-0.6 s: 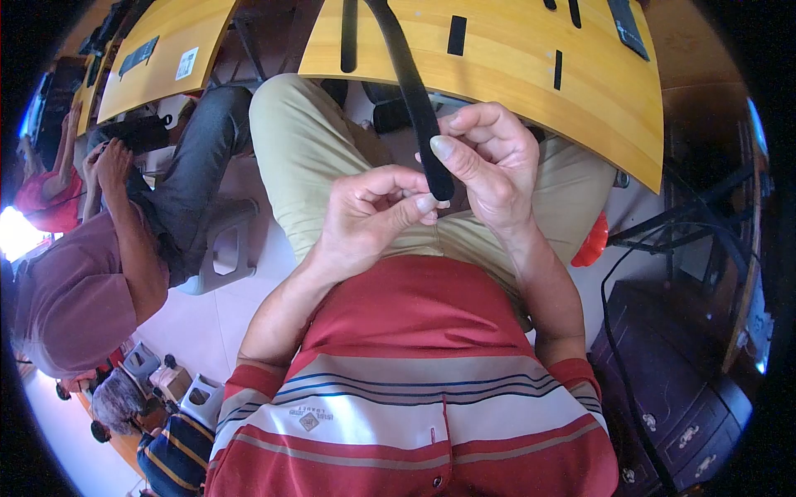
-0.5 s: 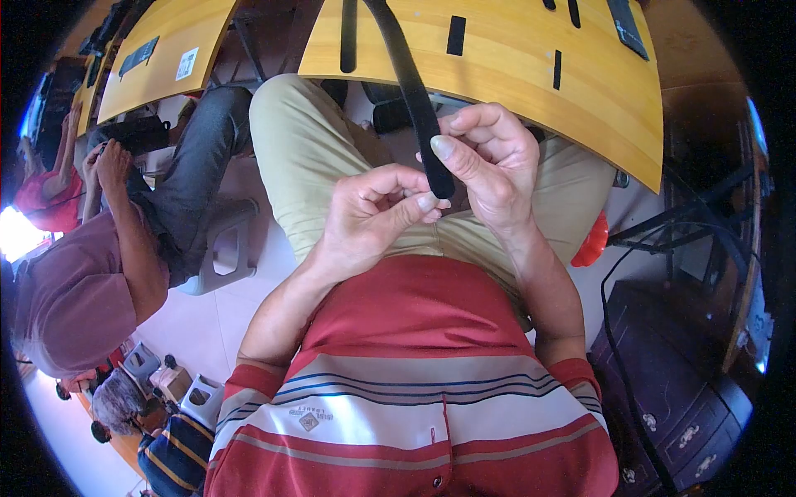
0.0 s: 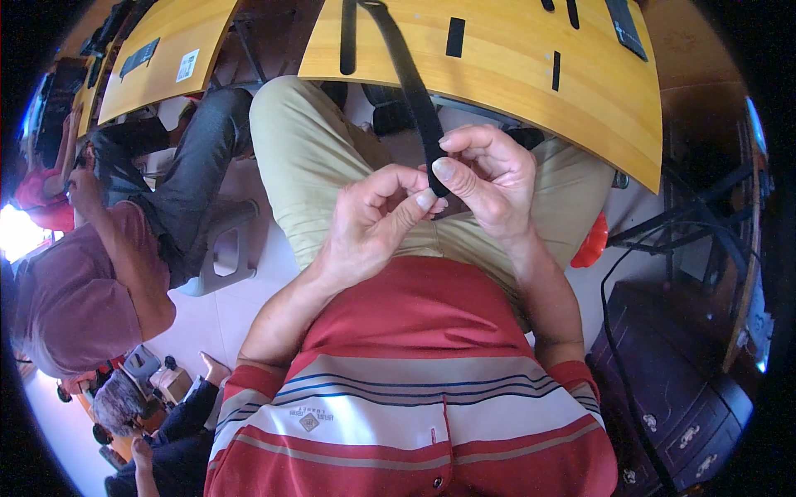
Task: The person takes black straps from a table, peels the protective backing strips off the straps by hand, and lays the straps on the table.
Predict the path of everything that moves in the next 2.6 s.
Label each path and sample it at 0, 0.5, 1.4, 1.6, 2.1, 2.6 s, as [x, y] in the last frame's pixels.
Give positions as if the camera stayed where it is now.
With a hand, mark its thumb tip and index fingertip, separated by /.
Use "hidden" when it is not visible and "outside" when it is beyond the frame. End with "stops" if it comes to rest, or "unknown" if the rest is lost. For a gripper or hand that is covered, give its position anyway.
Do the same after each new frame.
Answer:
long black strap: [414, 89] [411, 88] [366, 81] [380, 85] [431, 94] [403, 154]
left hand: [429, 198]/[434, 192] [431, 190]/[431, 187] [430, 196]/[432, 189] [426, 201]/[429, 191] [429, 205]/[428, 191] [425, 217]/[430, 205]
right hand: [440, 163]/[444, 146] [439, 159]/[446, 146] [454, 193]/[458, 179] [455, 194]/[461, 187] [450, 216]/[458, 201] [501, 194]/[504, 184]

